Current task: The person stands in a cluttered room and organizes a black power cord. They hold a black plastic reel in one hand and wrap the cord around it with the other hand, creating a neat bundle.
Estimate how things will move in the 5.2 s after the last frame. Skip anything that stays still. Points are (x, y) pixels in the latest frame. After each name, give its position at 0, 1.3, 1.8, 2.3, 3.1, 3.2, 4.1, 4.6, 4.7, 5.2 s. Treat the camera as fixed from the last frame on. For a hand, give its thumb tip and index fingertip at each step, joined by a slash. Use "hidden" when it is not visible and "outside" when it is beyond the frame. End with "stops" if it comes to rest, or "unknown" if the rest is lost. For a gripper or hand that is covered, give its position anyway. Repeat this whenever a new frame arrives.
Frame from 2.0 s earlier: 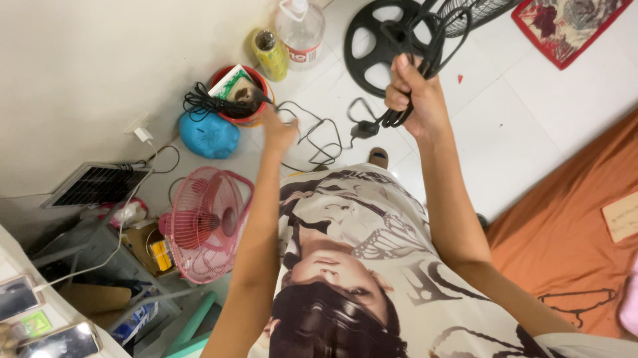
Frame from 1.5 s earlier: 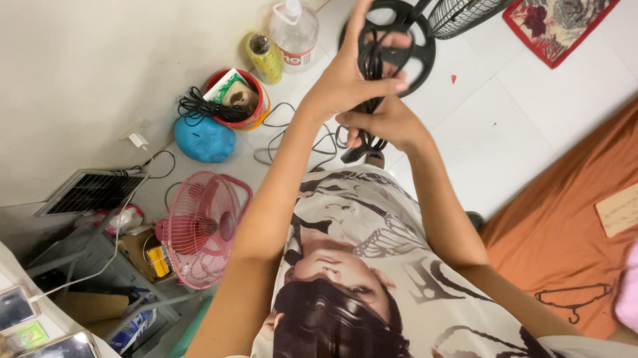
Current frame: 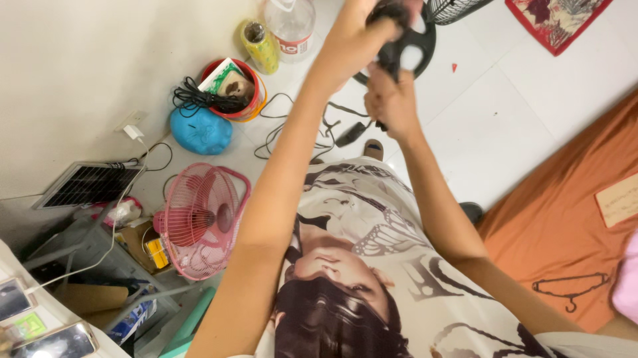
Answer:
black power cord with adapter: (387, 62) (398, 70) (399, 75) (377, 80) (376, 78) (376, 78) (368, 69) (368, 73) (369, 78) (385, 89)
left hand: (394, 31)/(403, 12) (375, 43)/(392, 54) (360, 71)/(361, 43) (369, 46)/(381, 30) (357, 57)/(335, 18) (370, 65)/(325, 15) (352, 47)/(341, 14) (343, 48)/outside (345, 54)/(367, 12) (368, 54)/(376, 54)
right hand: (373, 68)/(380, 89) (396, 82)/(384, 90) (384, 78)/(381, 98) (354, 92)/(354, 98) (367, 87)/(372, 80) (369, 90)/(375, 76) (360, 84)/(364, 94) (359, 90)/(369, 108) (363, 95)/(373, 112) (360, 113)/(368, 123)

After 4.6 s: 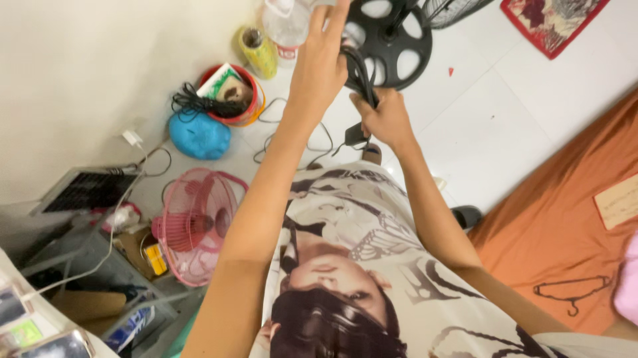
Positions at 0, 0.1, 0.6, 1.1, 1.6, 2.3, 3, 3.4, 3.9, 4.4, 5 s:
black power cord with adapter: (361, 80) (362, 85) (378, 95) (375, 85) (426, 72) (384, 94) (392, 81) (368, 91) (379, 96) (354, 99) (366, 78)
left hand: (336, 55)/outside (338, 62)/(357, 20) (361, 61)/(369, 61) (371, 49)/(378, 48) (359, 137)/(357, 126) (385, 125)/(387, 122) (312, 97)/(317, 115) (353, 85)/(362, 83) (345, 102)/(346, 78) (368, 88)/(350, 33) (332, 79)/(321, 43)
right hand: (352, 96)/(363, 114) (357, 101)/(367, 118) (354, 119)/(362, 129) (349, 86)/(354, 99) (425, 42)/(436, 69) (362, 76)/(373, 96) (362, 82)/(380, 87) (345, 87)/(354, 99) (356, 82)/(361, 97) (339, 120)/(340, 95) (345, 81)/(354, 99)

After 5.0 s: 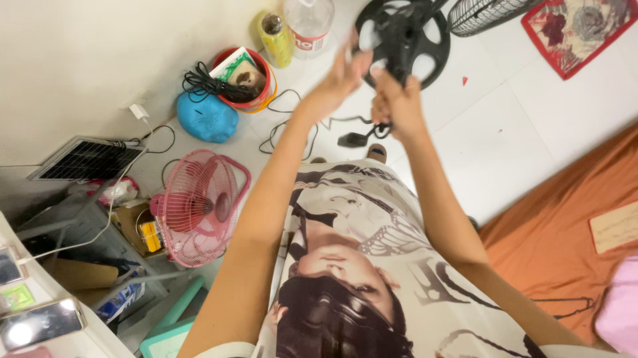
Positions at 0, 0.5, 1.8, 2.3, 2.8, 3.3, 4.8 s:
black power cord with adapter: (398, 72) (434, 77) (417, 71) (368, 90) (332, 66) (361, 76) (348, 66)
left hand: (362, 68)/(354, 32) (373, 137)/(371, 114) (277, 45)/(282, 48) (371, 70)/(368, 65) (297, 23)/outside (320, 95)/(290, 43) unknown
right hand: (376, 72)/(382, 91) (434, 59)/(433, 85) (423, 65)/(398, 69) (391, 62)/(362, 78) (400, 84)/(387, 106) (386, 60)/(372, 67) (363, 93)/(353, 115)

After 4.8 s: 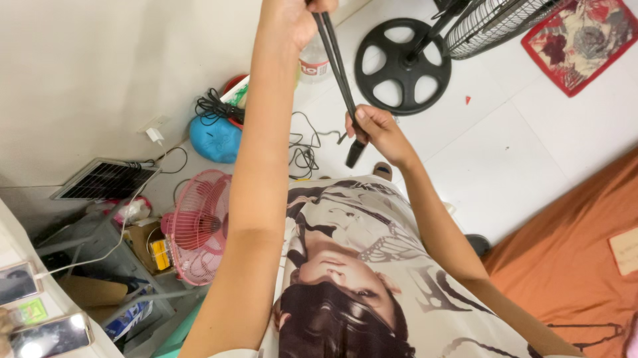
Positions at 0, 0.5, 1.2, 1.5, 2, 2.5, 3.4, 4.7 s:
black power cord with adapter: (344, 85) (361, 86) (333, 76) (318, 78) (296, 106) (340, 102) (333, 104) (265, 100)
right hand: (358, 109)/(350, 129) (368, 93)/(363, 115) (338, 121)/(344, 99) (344, 125)/(358, 95) (369, 113)/(372, 123) (348, 81)/(367, 74) (361, 37)/(358, 42) (307, 137)/(312, 121)

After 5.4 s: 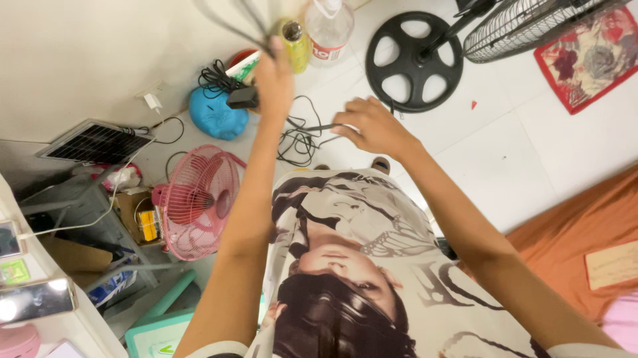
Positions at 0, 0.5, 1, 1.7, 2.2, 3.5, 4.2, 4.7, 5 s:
black power cord with adapter: (267, 65) (344, 89) (306, 79) (316, 80) (312, 83) (237, 122) (251, 103) (306, 97) (287, 93)
left hand: (278, 41)/(282, 59) (352, 95)/(339, 112) (313, 87)/(302, 106) (323, 87)/(326, 96) (335, 94)/(325, 102) (198, 116)/(232, 123) (252, 81)/(265, 90) (318, 106)/(320, 120) (302, 95)/(316, 98)
right hand: (337, 129)/(342, 125) (353, 88)/(372, 48) (380, 69)/(382, 72) (353, 12)/(355, 27) (322, 2)/(320, 22) (307, 141)/(311, 125) (285, 137)/(286, 128) (355, 73)/(368, 63) (376, 30)/(388, 48)

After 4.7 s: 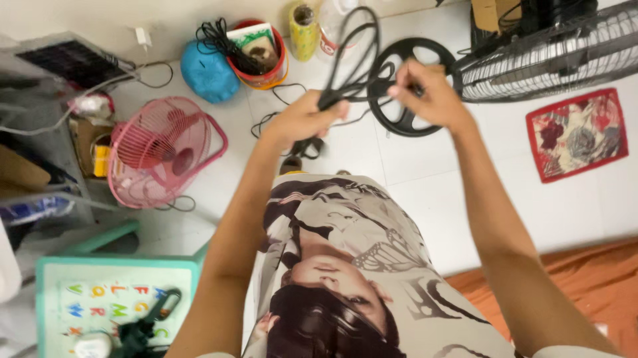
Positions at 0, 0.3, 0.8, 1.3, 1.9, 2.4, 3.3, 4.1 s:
black power cord with adapter: (334, 92) (317, 82) (370, 84) (371, 88) (387, 136) (382, 90) (359, 56) (399, 103)
left hand: (346, 106)/(340, 119) (332, 89)/(342, 97) (380, 98)/(378, 86) (382, 88)/(392, 101) (388, 159)/(378, 167) (402, 91)/(387, 114) (372, 29)/(373, 61) (405, 89)/(396, 120)
right hand: (388, 86)/(402, 82) (425, 54)/(427, 75) (427, 18)/(411, 29) (441, 39)/(434, 40) (410, 77)/(423, 55) (454, 81)/(427, 72) (398, 112)/(399, 113) (402, 105)/(412, 103)

